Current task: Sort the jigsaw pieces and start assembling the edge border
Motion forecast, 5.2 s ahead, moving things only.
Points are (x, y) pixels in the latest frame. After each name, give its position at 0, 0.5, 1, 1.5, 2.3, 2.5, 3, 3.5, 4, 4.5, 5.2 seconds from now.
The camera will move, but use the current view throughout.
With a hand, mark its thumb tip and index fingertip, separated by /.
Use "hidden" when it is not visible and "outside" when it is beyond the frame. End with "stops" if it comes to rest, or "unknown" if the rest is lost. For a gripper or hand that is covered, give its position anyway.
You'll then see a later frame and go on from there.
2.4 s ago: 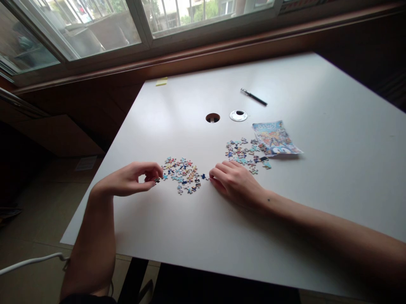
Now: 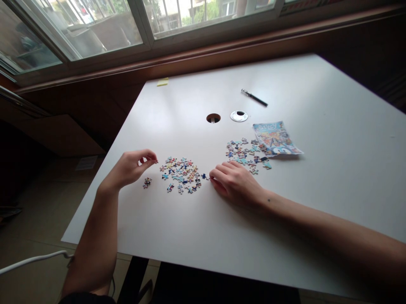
pinkish jigsaw piece: (156, 161) (157, 173) stops
dark jigsaw piece: (148, 181) (148, 181) (148, 180) (176, 156) (223, 158) (246, 140) hidden hidden hidden hidden hidden
brown patterned jigsaw piece: hidden hidden hidden hidden hidden hidden hidden hidden (147, 180) (147, 178) (150, 163)
left hand: (157, 162)/(156, 163) (157, 172)/(152, 174) (151, 181)/(146, 181) (169, 169)/(173, 158) (186, 182)/(200, 178) (185, 179)/(196, 177) (183, 177)/(193, 176) (167, 162)/(174, 160) (148, 165)/(151, 164) (149, 184)/(147, 181) (154, 167)/(151, 162)
right hand: (213, 178)/(216, 182) (213, 177)/(216, 181) (213, 177)/(216, 181) (214, 177)/(216, 181) (227, 157)/(226, 160) (246, 141)/(248, 143) (248, 163)/(250, 165) (245, 163)/(249, 164) (242, 163)/(251, 164) (243, 162)/(251, 164) (241, 159)/(253, 164)

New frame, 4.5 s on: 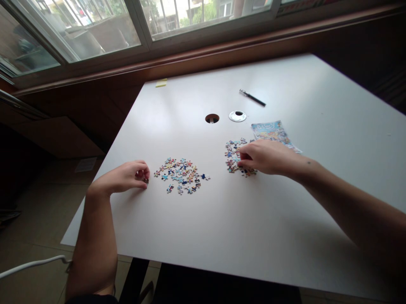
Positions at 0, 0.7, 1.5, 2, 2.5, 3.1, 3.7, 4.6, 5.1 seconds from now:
brown patterned jigsaw piece: (146, 179) (150, 164) (204, 205) (213, 180) (222, 158) (222, 159) (222, 159) hidden hidden
gray-blue jigsaw piece: (146, 185) (146, 185) (146, 185) (146, 185) (146, 185) (146, 185) (147, 181) (183, 160) (228, 154)
left hand: (148, 185)/(147, 182) (153, 168)/(150, 163) (198, 213)/(200, 209) (198, 207)/(204, 196) (193, 195)/(196, 194) (156, 171)/(158, 171) (148, 182)/(147, 181) (182, 164)/(180, 160) (228, 155)/(227, 154)
right hand: (242, 162)/(249, 164) (239, 159)/(252, 163) (213, 211)/(210, 210) (222, 181)/(222, 184) (229, 156)/(230, 160) (229, 158)/(232, 161) (229, 159)/(232, 161) (247, 142)/(240, 142) (248, 140)/(243, 137)

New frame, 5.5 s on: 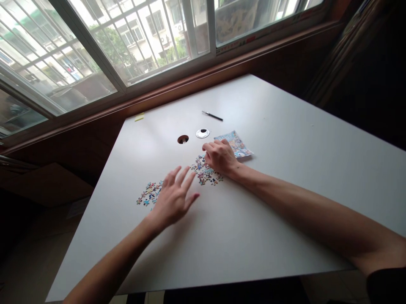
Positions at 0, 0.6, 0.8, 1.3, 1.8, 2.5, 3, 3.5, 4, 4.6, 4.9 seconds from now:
pile of colorful inner jigsaw pieces: (154, 194) (154, 188) (150, 189) (139, 181) (133, 184) stops
pile of colorful edge jigsaw pieces: (207, 171) (207, 171) (207, 171) (207, 171) (207, 171) (207, 171) (209, 169) (205, 170) (193, 187) (184, 187) (184, 187)
left hand: (197, 192)/(196, 173) (169, 199)/(168, 181) (170, 192)/(168, 175) (156, 181)/(155, 168) (151, 181)/(148, 166) (214, 185)/(213, 160) (217, 186)/(207, 157) (216, 186)/(203, 157) (204, 204)/(193, 170) (175, 194)/(179, 177) (174, 191)/(174, 174)
right hand: (209, 153)/(205, 151) (208, 154)/(205, 152) (208, 154)/(205, 153) (210, 152)/(206, 151) (223, 144)/(219, 144) (239, 157)/(235, 157) (216, 177)/(210, 162) (208, 171)/(206, 155) (192, 191)/(192, 169) (199, 183)/(191, 165) (206, 183)/(199, 178)

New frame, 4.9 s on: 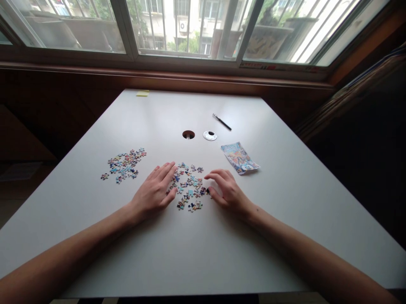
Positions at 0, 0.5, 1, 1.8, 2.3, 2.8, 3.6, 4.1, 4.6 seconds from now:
left hand: (175, 187)/(178, 168) (171, 180)/(174, 175) (170, 177)/(173, 176) (167, 179)/(168, 179) (167, 187)/(169, 186) (169, 201)/(173, 204) (183, 209)/(189, 174) (193, 209)/(187, 169) (192, 210)/(186, 169)
right hand: (212, 187)/(206, 180) (209, 191)/(204, 189) (208, 191)/(204, 190) (207, 193)/(204, 190) (205, 191)/(203, 188) (209, 183)/(210, 181) (208, 187)/(210, 183) (215, 180)/(219, 182) (213, 183)/(215, 183)

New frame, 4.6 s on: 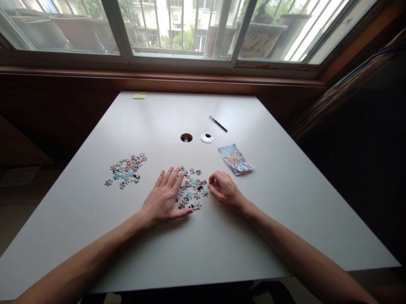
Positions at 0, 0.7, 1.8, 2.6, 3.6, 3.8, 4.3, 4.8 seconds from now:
pile of colorful edge jigsaw pieces: (190, 187) (196, 185) (195, 173) (194, 173) (191, 171) stops
left hand: (192, 211)/(185, 173) (207, 203)/(196, 171) (197, 199)/(198, 177) (196, 199)/(198, 179) (186, 196)/(197, 197) (183, 189)/(195, 194) (191, 197)/(196, 199) (191, 190)/(195, 194)
right hand: (210, 185)/(212, 186) (214, 182)/(210, 178) (209, 187)/(203, 177) (208, 185)/(205, 176) (214, 180)/(210, 178) (214, 180)/(210, 178) (214, 179)/(214, 173) (214, 180)/(213, 174)

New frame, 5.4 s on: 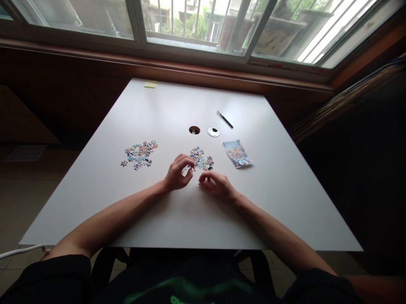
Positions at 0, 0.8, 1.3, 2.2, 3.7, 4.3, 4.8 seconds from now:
left hand: (191, 169)/(192, 169) (191, 182)/(194, 180) (190, 183)/(189, 181) (188, 184)/(190, 180) (191, 183)/(194, 178) (190, 185)/(190, 180) (189, 185)/(191, 180)
right hand: (203, 183)/(201, 181) (212, 179)/(209, 179) (212, 185)/(211, 184) stops

